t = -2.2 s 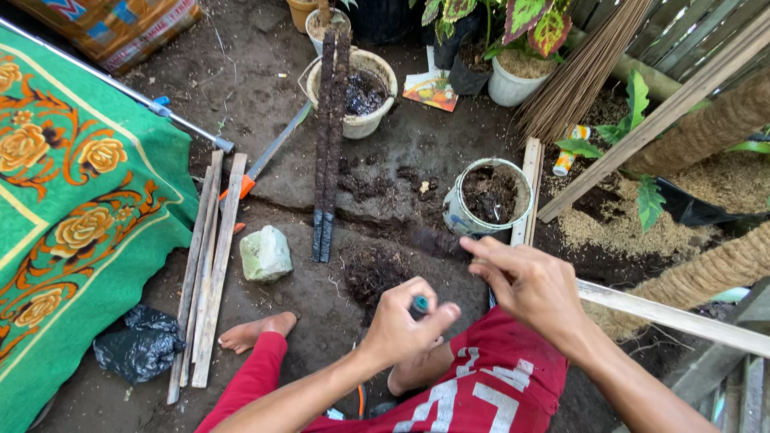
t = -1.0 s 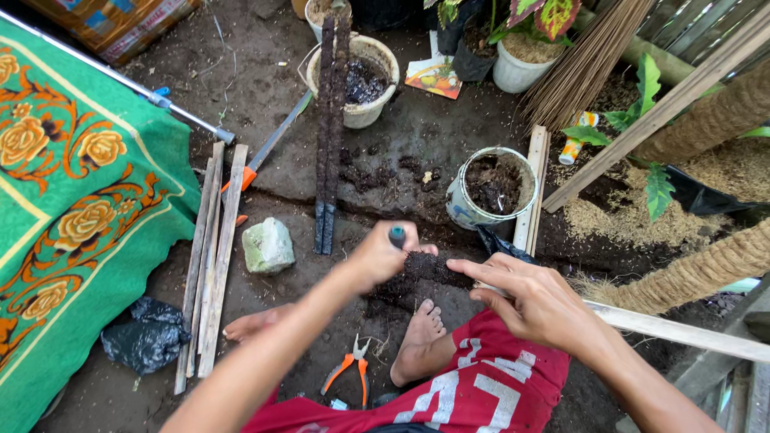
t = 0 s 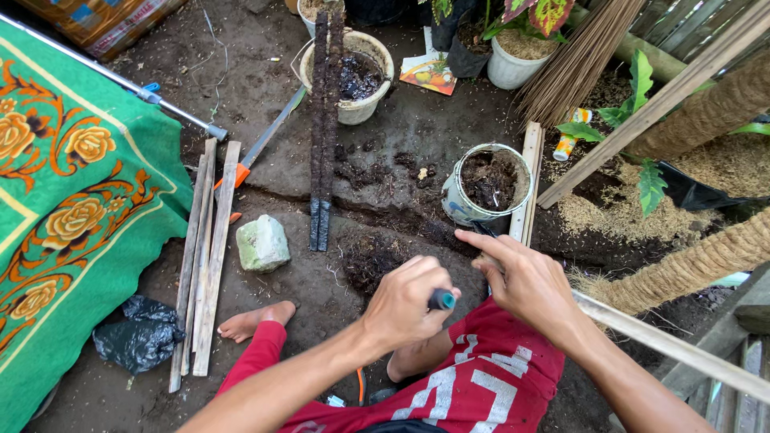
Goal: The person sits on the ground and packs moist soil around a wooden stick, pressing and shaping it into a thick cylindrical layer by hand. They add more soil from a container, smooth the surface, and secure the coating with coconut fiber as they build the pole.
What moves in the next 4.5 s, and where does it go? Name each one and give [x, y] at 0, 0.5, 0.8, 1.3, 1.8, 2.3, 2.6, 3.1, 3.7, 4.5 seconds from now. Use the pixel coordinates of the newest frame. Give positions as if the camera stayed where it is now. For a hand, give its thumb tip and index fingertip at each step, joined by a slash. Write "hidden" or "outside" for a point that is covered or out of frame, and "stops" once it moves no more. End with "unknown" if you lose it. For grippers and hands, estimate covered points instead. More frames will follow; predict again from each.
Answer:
wooden stick with soil-coated end: [596, 310] [591, 315] [591, 299] [601, 325] [587, 277] [587, 274] [583, 265] [581, 257] [590, 266] [582, 253]
black thread spool with teal core: [440, 300] [412, 270] [462, 301] [426, 281] [401, 229] [446, 302] [396, 242] [432, 271] [461, 317] [431, 284]
left hand: [451, 303]/[436, 297] [450, 265]/[427, 281] [453, 295]/[456, 287] [456, 280]/[445, 290] [438, 246]/[412, 242] [453, 290]/[449, 291] [430, 244]/[413, 252] [426, 263]/[430, 255] [466, 296]/[451, 296] [422, 287]/[419, 275]
right hand: [479, 267]/[462, 230] [471, 267]/[468, 223] [475, 269]/[467, 248] [470, 251]/[480, 226] [464, 293]/[452, 264] [466, 264]/[464, 246] [460, 288]/[454, 260] [468, 289]/[460, 277] [472, 255]/[475, 233] [450, 269]/[446, 244]

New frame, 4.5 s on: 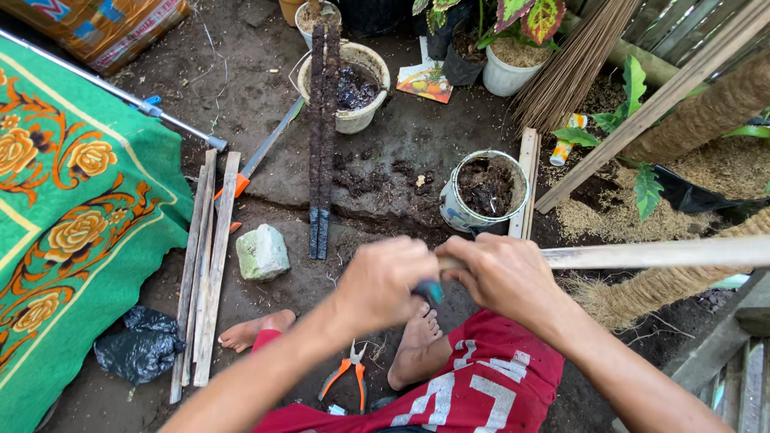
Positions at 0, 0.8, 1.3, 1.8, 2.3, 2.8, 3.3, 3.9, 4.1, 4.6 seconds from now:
wooden stick with soil-coated end: [577, 257] [576, 267] [511, 286] [499, 296] [509, 297] [523, 245] [506, 195] [471, 180] [467, 172] [458, 178]
black thread spool with teal core: [428, 291] [380, 241] [391, 258] [371, 256] [367, 267] [422, 365] [310, 304] [327, 276] [338, 280] [344, 273]
left hand: [420, 293]/[417, 281] [419, 252]/[403, 250] [439, 251]/[416, 268] [410, 242]/[401, 263] [407, 252]/[406, 253] [457, 356]/[460, 359] [340, 298]/[337, 304] [342, 297]/[340, 300] [339, 306]/[337, 309] [383, 278]/[365, 268]
right hand: [447, 275]/[443, 250] [447, 295]/[433, 262] [491, 227]/[483, 203] [467, 228]/[461, 233] [461, 223]/[462, 220] [480, 204]/[488, 202] [463, 127]/[476, 120] [500, 115]/[493, 129] [481, 112]/[478, 125] [465, 117]/[458, 125]

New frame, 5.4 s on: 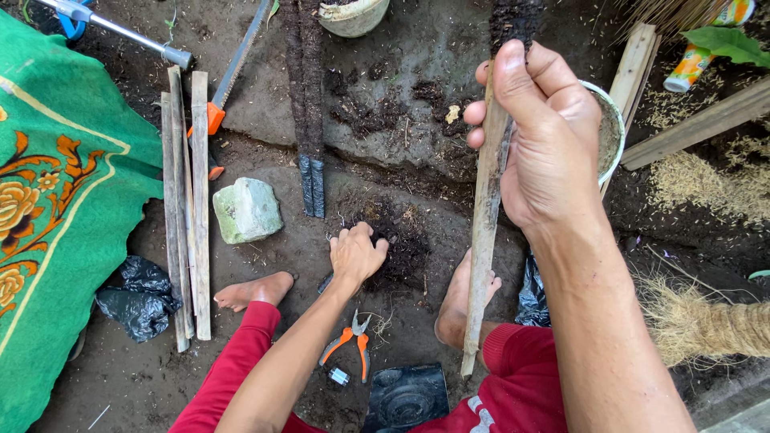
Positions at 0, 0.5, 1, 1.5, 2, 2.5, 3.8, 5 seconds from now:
wooden stick with soil-coated end: [490, 162] [487, 164] [486, 162] [518, 169] [517, 170] [512, 167] [497, 171] [437, 228]
left hand: [386, 241]/[371, 230] [396, 224]/[385, 215] [414, 242]/[412, 223] [451, 253]/[436, 232] [460, 250]/[456, 236] [462, 251]/[464, 243] [454, 249]/[451, 248] [421, 166]/[412, 142]
right hand: [511, 56]/[496, 57] [507, 54]/[490, 56] [500, 49]/[487, 54] [551, 59]/[531, 66] [549, 58]/[529, 68] [540, 68]/[523, 72] [516, 69]/[504, 72] [445, 124]/[448, 112]

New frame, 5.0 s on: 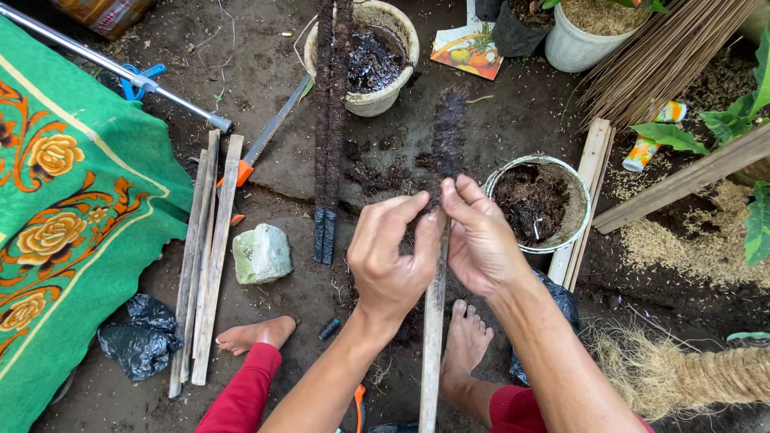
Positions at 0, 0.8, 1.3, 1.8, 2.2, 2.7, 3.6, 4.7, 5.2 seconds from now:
wooden stick with soil-coated end: [437, 271] [417, 275] [422, 276] [415, 278] [414, 270] [416, 271] [479, 243] [482, 243] [461, 256]
left hand: [426, 214]/[419, 194] [420, 213]/[422, 194] [426, 226]/[426, 198] [416, 211]/[417, 180] [402, 206]/[407, 176] [424, 206]/[428, 172] [447, 297]/[449, 277] [399, 255]/[399, 242] [425, 219]/[419, 200]
right hand: [444, 184]/[446, 175] [446, 185]/[407, 189] [448, 183]/[417, 190] [438, 189]/[410, 192] [432, 191]/[410, 188] [435, 202]/[435, 199] [499, 166]/[500, 157] [501, 171]/[493, 168] [477, 193]/[473, 180]

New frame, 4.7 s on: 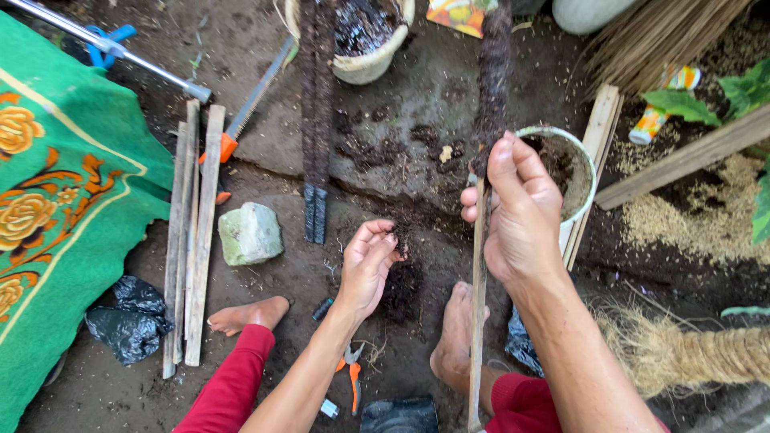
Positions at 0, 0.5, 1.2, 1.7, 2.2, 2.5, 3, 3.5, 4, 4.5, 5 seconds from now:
wooden stick with soil-coated end: [481, 223] [459, 236] [455, 245] [456, 246] [452, 250] [451, 250] [450, 252] [444, 251] stops
left hand: [393, 234]/[394, 220] [421, 197]/[414, 177] [433, 185]/[429, 156] [428, 195]/[432, 159] [426, 194]/[419, 175] [430, 192]/[416, 177] [419, 182]/[417, 175] [424, 172]/[410, 164] [431, 189]/[423, 157] [426, 182]/[415, 153] [429, 180]/[416, 152]
right hand: [504, 145]/[494, 140] [477, 169]/[473, 155] [472, 168]/[457, 166] [454, 177]/[454, 163] [452, 177]/[446, 167] [452, 178]/[444, 169] [451, 179]/[446, 174] [443, 178]/[433, 177] [451, 177]/[437, 179] [448, 178]/[433, 176] [450, 182]/[429, 181]

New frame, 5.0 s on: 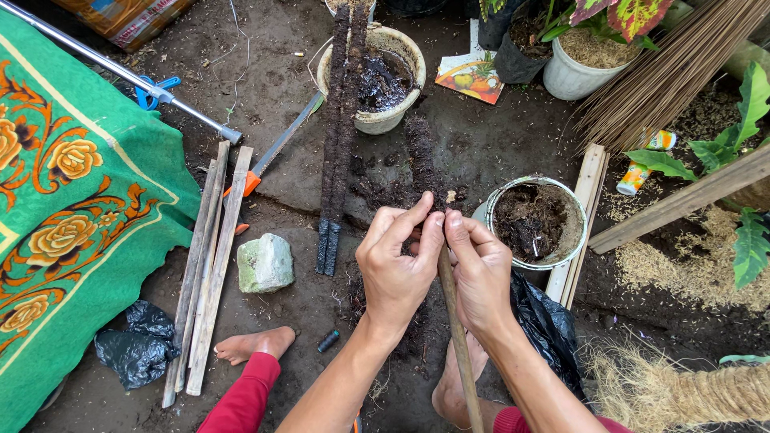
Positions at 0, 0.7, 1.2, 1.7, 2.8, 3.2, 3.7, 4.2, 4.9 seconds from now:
wooden stick with soil-coated end: [448, 283] [454, 284] [449, 289] [439, 291] [467, 261] [469, 261] [467, 260] [485, 251] [476, 260]
left hand: [437, 217]/[427, 192] [427, 225]/[422, 196] [432, 225]/[434, 198] [416, 217]/[432, 200] [421, 306]/[417, 293] [424, 311]/[423, 298] [434, 310]/[436, 300] [450, 316]/[453, 308] [443, 336]/[443, 334]
right hand: [455, 220]/[436, 219] [448, 220]/[445, 214] [445, 224]/[452, 204] [428, 222]/[422, 220] [476, 205]/[478, 193] [478, 206]/[479, 193] [477, 203]/[479, 194] [497, 195]/[500, 186] [487, 202]/[485, 195]

